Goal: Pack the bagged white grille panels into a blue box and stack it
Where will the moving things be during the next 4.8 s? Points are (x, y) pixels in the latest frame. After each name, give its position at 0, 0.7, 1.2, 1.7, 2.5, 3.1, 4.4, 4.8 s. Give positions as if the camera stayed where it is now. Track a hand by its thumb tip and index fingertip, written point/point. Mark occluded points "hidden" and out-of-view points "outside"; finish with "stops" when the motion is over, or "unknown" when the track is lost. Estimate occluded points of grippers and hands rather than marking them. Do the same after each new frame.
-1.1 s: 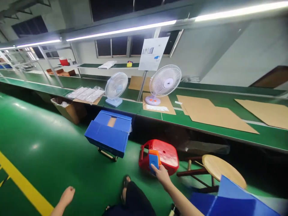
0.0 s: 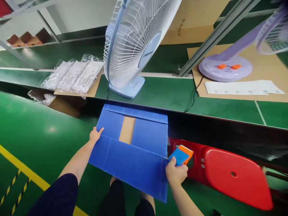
blue plastic box: (130, 147) (125, 158) (125, 158) (125, 159) (131, 165) (129, 162) (126, 154) (126, 155)
blue and orange tape dispenser: (181, 156) (182, 190) (184, 185) (184, 191) (199, 192) (135, 140) (115, 155) (115, 156)
left hand: (103, 128)/(97, 129) (91, 155)/(89, 160) (85, 130)/(91, 132) (92, 108)/(98, 111) (100, 139)/(97, 137) (101, 142)/(99, 136) (101, 144)/(99, 139) (111, 147)/(114, 153)
right hand: (173, 158)/(176, 165) (174, 189)/(174, 199) (174, 183)/(175, 191) (175, 188)/(175, 195) (185, 191)/(188, 200) (132, 143)/(141, 148) (115, 154)/(124, 159) (115, 155)/(125, 160)

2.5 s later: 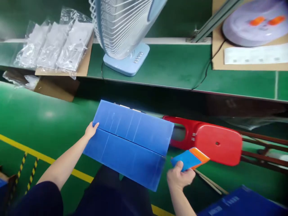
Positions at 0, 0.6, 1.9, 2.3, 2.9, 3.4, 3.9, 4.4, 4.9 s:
blue plastic box: (130, 143) (125, 141) (124, 135) (124, 136) (124, 136) (123, 136) (119, 135) (129, 138) (149, 144)
blue and orange tape dispenser: (190, 160) (133, 121) (114, 137) (114, 137) (109, 136) (108, 135) (107, 136) (181, 167) (199, 170)
left hand: (98, 122)/(94, 120) (99, 125)/(96, 120) (98, 127)/(96, 122) (109, 129)/(112, 134) (81, 119)/(83, 121) (99, 122)/(99, 124) (99, 125)/(98, 124) (97, 124)/(91, 122) (130, 138)/(119, 131)
right hand: (178, 160)/(179, 166) (131, 125)/(140, 128) (114, 136)/(123, 139) (114, 137)/(123, 140) (109, 136)/(116, 139) (108, 135)/(115, 138) (108, 137)/(114, 139) (180, 166)/(195, 176) (200, 171)/(212, 179)

